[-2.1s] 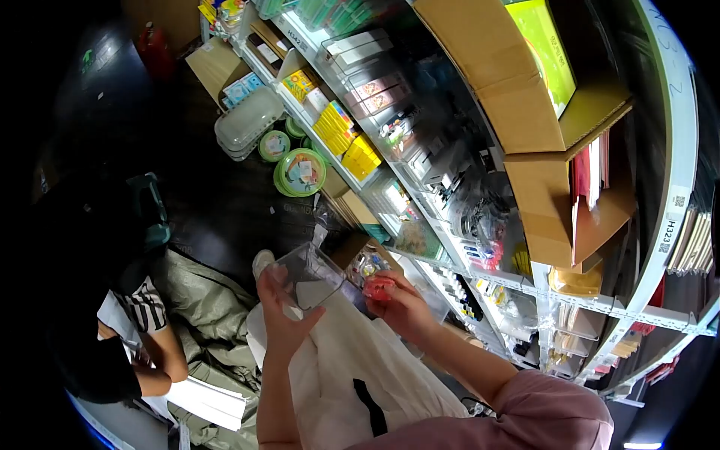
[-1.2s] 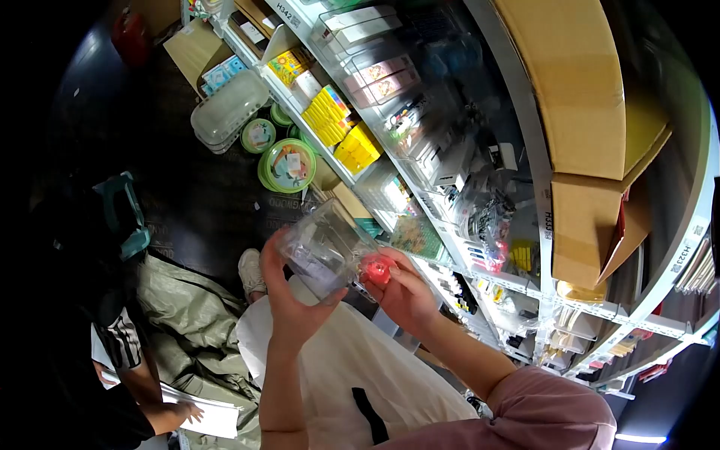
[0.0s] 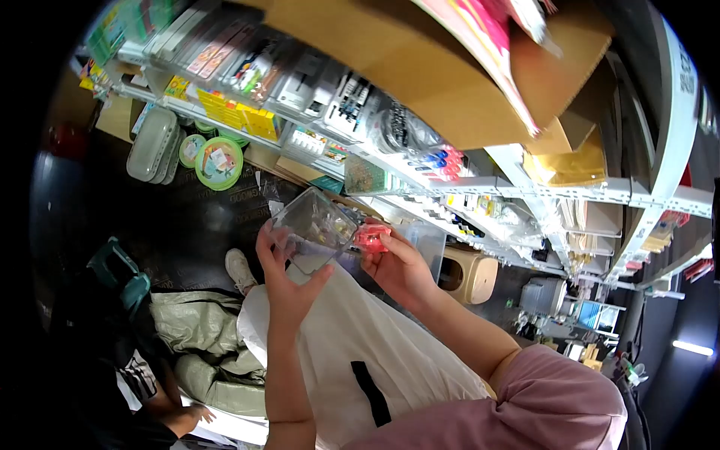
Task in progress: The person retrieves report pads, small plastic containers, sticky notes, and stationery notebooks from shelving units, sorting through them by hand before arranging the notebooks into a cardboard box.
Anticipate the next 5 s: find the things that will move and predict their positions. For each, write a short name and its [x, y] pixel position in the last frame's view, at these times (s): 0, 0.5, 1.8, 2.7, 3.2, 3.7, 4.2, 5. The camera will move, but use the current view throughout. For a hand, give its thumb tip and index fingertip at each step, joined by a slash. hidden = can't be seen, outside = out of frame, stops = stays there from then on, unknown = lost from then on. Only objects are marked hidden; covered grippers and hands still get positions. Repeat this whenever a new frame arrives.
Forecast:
small clear plastic container: [314, 229] [370, 230] [357, 241] [351, 247] [367, 241] [426, 299] [526, 342] [565, 296]
small red packaged item: [372, 236] [439, 202] [428, 195] [434, 144] [439, 151] hidden hidden hidden
left hand: [328, 268]/[272, 224] [378, 263]/[333, 212] [368, 273]/[320, 225] [362, 279]/[312, 233] [377, 280]/[323, 221] [426, 354]/[358, 256] [548, 71]/[392, 65] [461, 29]/[418, 53]
right hand: [386, 233]/[370, 220] [424, 209]/[443, 178] [422, 197]/[433, 187] [429, 147]/[437, 136] [444, 175]/[442, 171] [464, 336]/[472, 316] [534, 369]/[549, 357] [554, 343]/[564, 332]

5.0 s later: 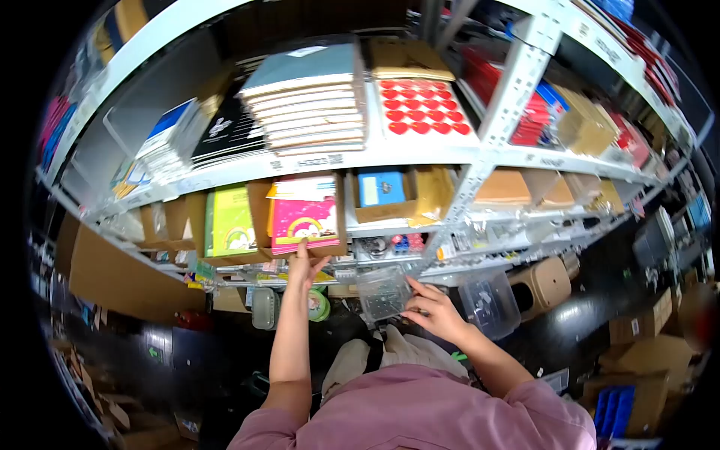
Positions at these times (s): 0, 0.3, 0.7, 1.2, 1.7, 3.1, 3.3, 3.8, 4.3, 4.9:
small clear plastic container: [385, 292] [408, 286] [483, 271] [447, 314] [415, 334] [472, 310] [476, 306] hidden hidden [475, 306]
left hand: [305, 238]/[312, 242] [301, 234]/[309, 240] [301, 234]/[306, 243] [422, 309]/[406, 308] [403, 341]/[393, 332] [423, 331]/[417, 329] [429, 330]/[424, 328] [428, 310]/[429, 308] [409, 336]/[408, 336] [434, 339]/[433, 339]
right hand: [406, 316]/[411, 308] [429, 310]/[436, 304] [488, 296]/[496, 294] [461, 330]/[463, 326] [430, 344]/[432, 336] [472, 317]/[472, 318] [479, 318]/[480, 316] [462, 341]/[462, 337] [485, 331]/[487, 328] [471, 311]/[471, 311]

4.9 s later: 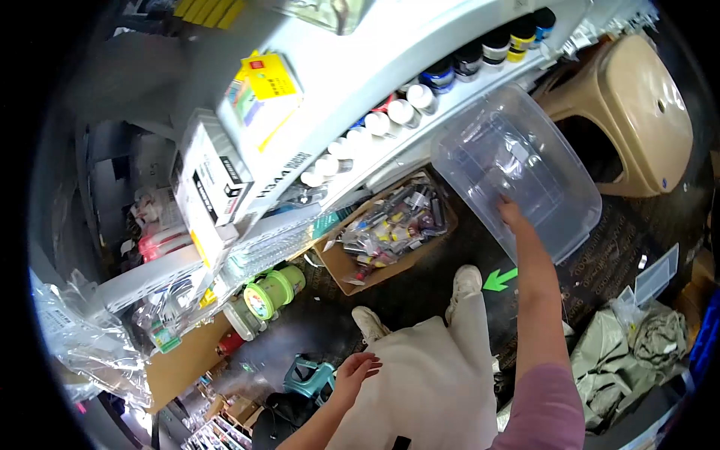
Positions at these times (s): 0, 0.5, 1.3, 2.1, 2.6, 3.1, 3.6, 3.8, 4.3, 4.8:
small clear plastic container: [496, 187] [513, 231] [276, 323] [335, 306] [377, 289] [446, 296] hidden hidden hidden hidden
bunch of sticky note packs: [261, 93] [261, 93] hidden [334, 296] [538, 341] hidden hidden hidden hidden hidden
left hand: [369, 361]/[373, 355] [381, 332]/[379, 300] [235, 317]/[269, 286] [252, 280]/[309, 247] [299, 274]/[386, 200] [320, 285]/[375, 201] unknown
right hand: [491, 200]/[496, 192] [538, 243]/[537, 229] [267, 86]/[287, 61] [321, 321]/[357, 167] [491, 356]/[571, 226] unknown

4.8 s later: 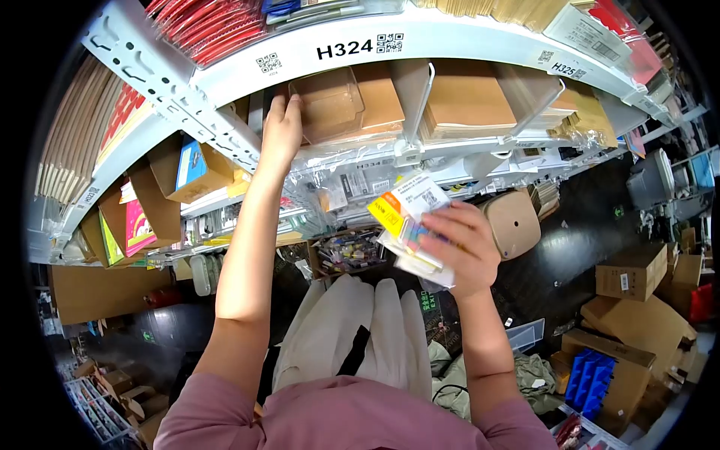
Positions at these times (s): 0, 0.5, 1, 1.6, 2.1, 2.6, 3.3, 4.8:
bunch of sticky note packs: [413, 223] [378, 204] [377, 209] [383, 206] [392, 204] [388, 218] [382, 228] [448, 207]
left hand: [293, 98]/[291, 95] [361, 213]/[365, 187] [352, 204]/[358, 185] [351, 200]/[360, 185] [362, 210]/[359, 191] [355, 209]/[360, 192] [365, 210]/[361, 193] [357, 220]/[367, 197]
right hand: [419, 251]/[414, 239] [383, 209]/[392, 182] [404, 195]/[407, 175] [430, 197]/[428, 181] [445, 192]/[438, 176] [423, 212]/[423, 200] [433, 273]/[424, 259] [480, 209]/[470, 199]

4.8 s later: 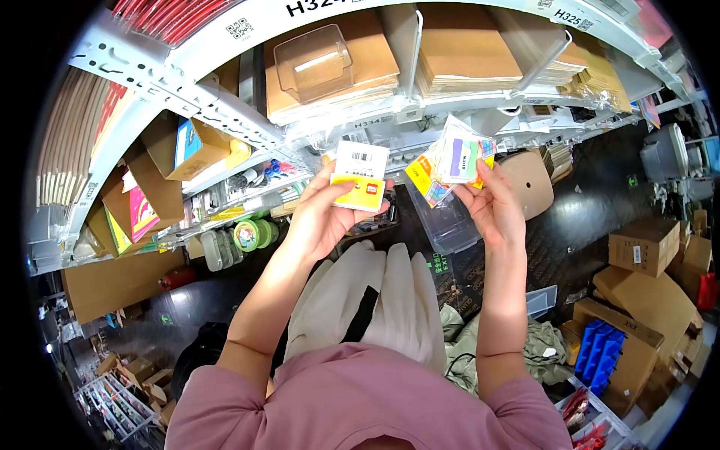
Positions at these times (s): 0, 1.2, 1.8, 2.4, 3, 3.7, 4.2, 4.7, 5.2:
bunch of sticky note packs: [448, 161] [437, 173] [424, 180] [436, 176] [404, 184] [398, 174] [389, 181] [376, 177] [375, 193]
left hand: [349, 178]/[361, 154] [377, 200]/[368, 145] [408, 225]/[403, 163] [397, 207]/[395, 157] [394, 196]/[389, 153] [385, 198]/[357, 152] [398, 201]/[370, 151] [380, 201]/[361, 152] [409, 254]/[334, 134]
right hand: [484, 164]/[474, 154] [487, 172]/[480, 159] [455, 168]/[448, 159] [504, 153]/[501, 137] [426, 155]/[440, 126] [457, 154]/[456, 142] [419, 159]/[425, 137] [402, 158]/[393, 129] [397, 169]/[380, 149]

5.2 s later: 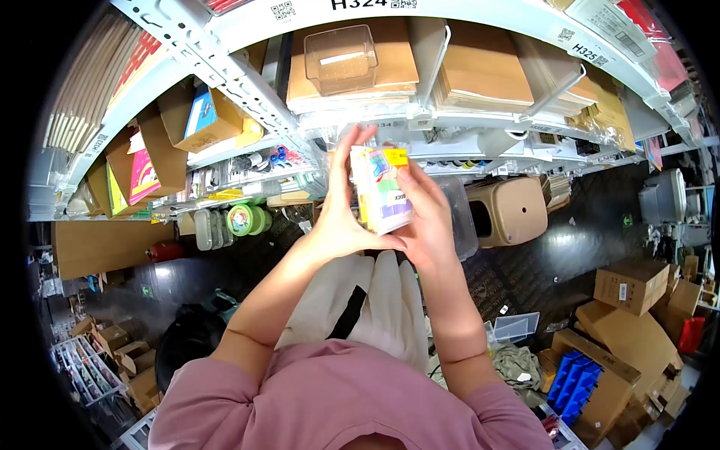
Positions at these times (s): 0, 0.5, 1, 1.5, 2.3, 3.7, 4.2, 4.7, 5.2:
small clear plastic container: [340, 60] [340, 60] [339, 61] [358, 103] [399, 141] [423, 183] [419, 172] [401, 137] [398, 139]
bunch of sticky note packs: [381, 188] [388, 180] [425, 162] [428, 101] [399, 151] [427, 187] [423, 172] [406, 137] [402, 140]
left hand: [406, 251]/[352, 126] [392, 241]/[357, 113] [327, 90]/[301, 56] [320, 151]/[316, 145] [361, 186]/[361, 179] [393, 212]/[392, 206] [407, 190]/[405, 186] [394, 153]/[391, 150] [389, 154]/[387, 149]
right hand: [406, 169]/[392, 149] [409, 180]/[398, 156] [436, 171]/[450, 147] [448, 111]/[473, 68] [417, 150]/[427, 126] [462, 191]/[478, 164] [443, 272]/[445, 267] [428, 284]/[430, 278] [421, 278]/[424, 272]

